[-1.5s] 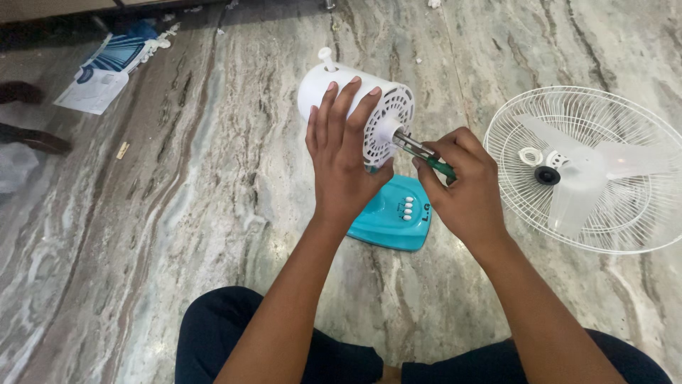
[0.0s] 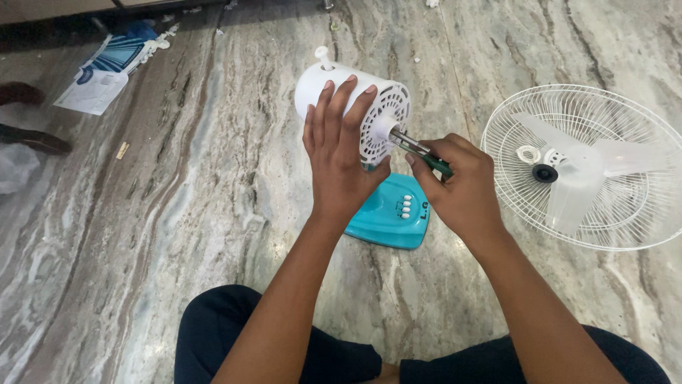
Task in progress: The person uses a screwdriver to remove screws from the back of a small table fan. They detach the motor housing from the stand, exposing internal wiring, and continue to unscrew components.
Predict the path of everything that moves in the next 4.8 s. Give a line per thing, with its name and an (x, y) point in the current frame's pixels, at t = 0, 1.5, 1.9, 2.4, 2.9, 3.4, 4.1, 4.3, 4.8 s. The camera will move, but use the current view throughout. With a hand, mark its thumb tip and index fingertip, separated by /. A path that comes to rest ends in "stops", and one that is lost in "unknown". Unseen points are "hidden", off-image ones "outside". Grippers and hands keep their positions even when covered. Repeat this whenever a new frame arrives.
right hand: (412, 160)/(417, 149) (415, 159)/(417, 154) (412, 162)/(418, 147) (418, 161)/(421, 147) (420, 160)/(420, 150) (423, 154)/(421, 146) (427, 155)/(423, 148) (426, 159)/(423, 146) (419, 163)/(422, 152)

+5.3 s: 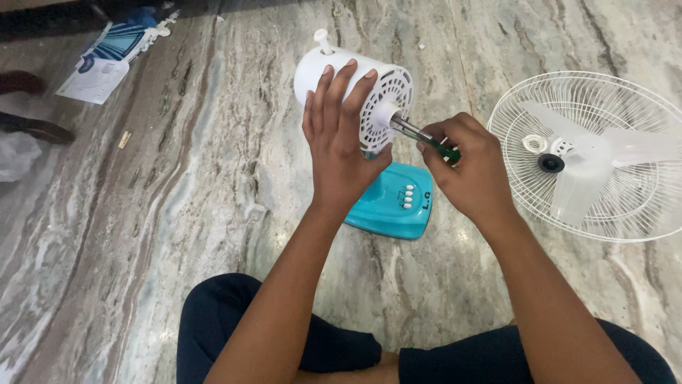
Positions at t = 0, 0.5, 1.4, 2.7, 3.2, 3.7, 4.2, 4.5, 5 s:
left hand: (386, 146)/(370, 77) (384, 146)/(369, 78) (384, 145)/(369, 77) (384, 145)/(369, 76) (391, 150)/(374, 74) (427, 32)/(408, 23) (416, 43)/(401, 36) stops

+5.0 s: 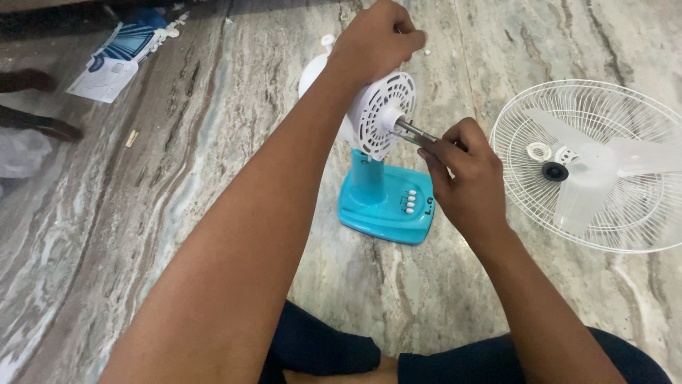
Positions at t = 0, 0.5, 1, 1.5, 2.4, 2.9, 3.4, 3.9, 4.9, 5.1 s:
left hand: (421, 41)/(407, 40) (421, 39)/(408, 42) (419, 38)/(408, 41) (421, 35)/(409, 40) (421, 30)/(409, 37) (420, 19)/(409, 28) stops

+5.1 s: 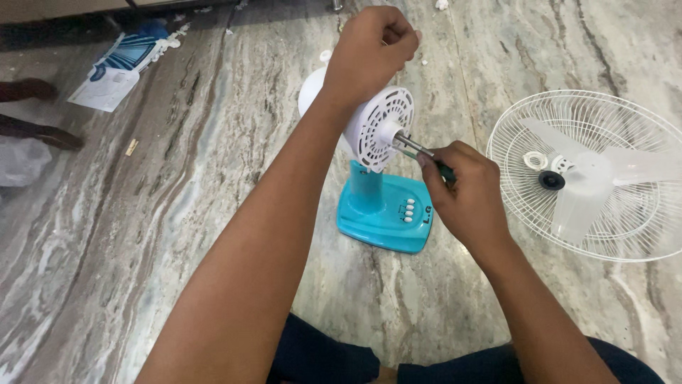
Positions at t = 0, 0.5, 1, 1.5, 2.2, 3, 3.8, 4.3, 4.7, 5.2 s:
left hand: (416, 37)/(407, 44) (411, 73)/(408, 51) (380, 174)/(394, 95) stops

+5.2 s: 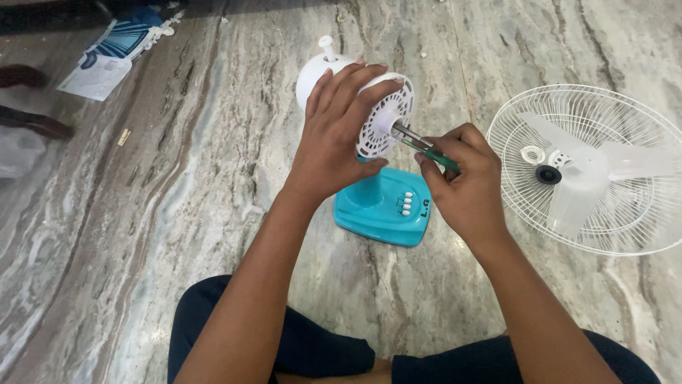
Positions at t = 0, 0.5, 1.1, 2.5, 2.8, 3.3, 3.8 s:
green-handled screwdriver: (429, 154) (430, 154) (428, 155) (434, 152) (435, 149) (434, 140) (426, 140)
left hand: (382, 165)/(395, 86) (382, 165)/(395, 87) (383, 166)/(396, 87) (377, 168)/(397, 75) (378, 173)/(397, 58) (376, 172)/(402, 78) (384, 160)/(400, 77)
right hand: (420, 159)/(421, 144) (420, 158)/(422, 142) (419, 159)/(421, 146) (423, 156)/(424, 143) (429, 148)/(425, 143) (429, 138)/(424, 141) (391, 145)/(401, 141)

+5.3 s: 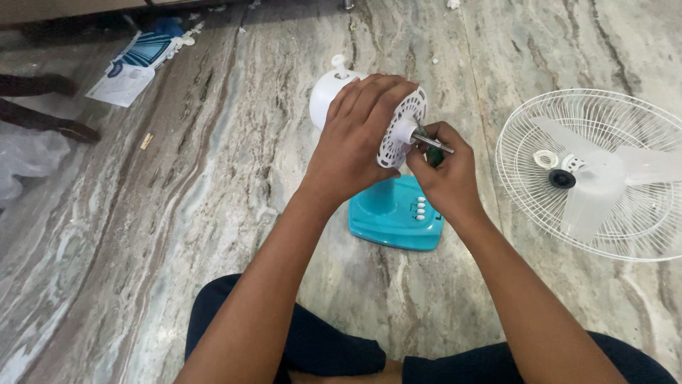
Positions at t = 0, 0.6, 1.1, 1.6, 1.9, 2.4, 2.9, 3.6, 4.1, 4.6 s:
green-handled screwdriver: (429, 145) (509, 164) (496, 194) (491, 193) (495, 192) (498, 186) (475, 146) (422, 173) (423, 167) (422, 165)
small metal screw: (411, 147) (488, 167) (476, 196) (473, 197) (476, 197) (476, 193) hidden hidden hidden hidden
left hand: (398, 165)/(413, 86) (394, 175)/(414, 86) (389, 173)/(403, 83) (394, 169)/(403, 84) (392, 169)/(402, 87) (396, 170)/(402, 85) (418, 89)/(409, 80) (400, 38)/(388, 40) stops
right hand: (408, 149)/(413, 143) (492, 165)/(491, 176) (480, 197)/(481, 205) (476, 197)/(481, 206) (484, 195)/(485, 207) (481, 185)/(486, 194) (472, 162)/(464, 132) (415, 177)/(414, 158) (422, 158)/(409, 152) (424, 157)/(411, 151)

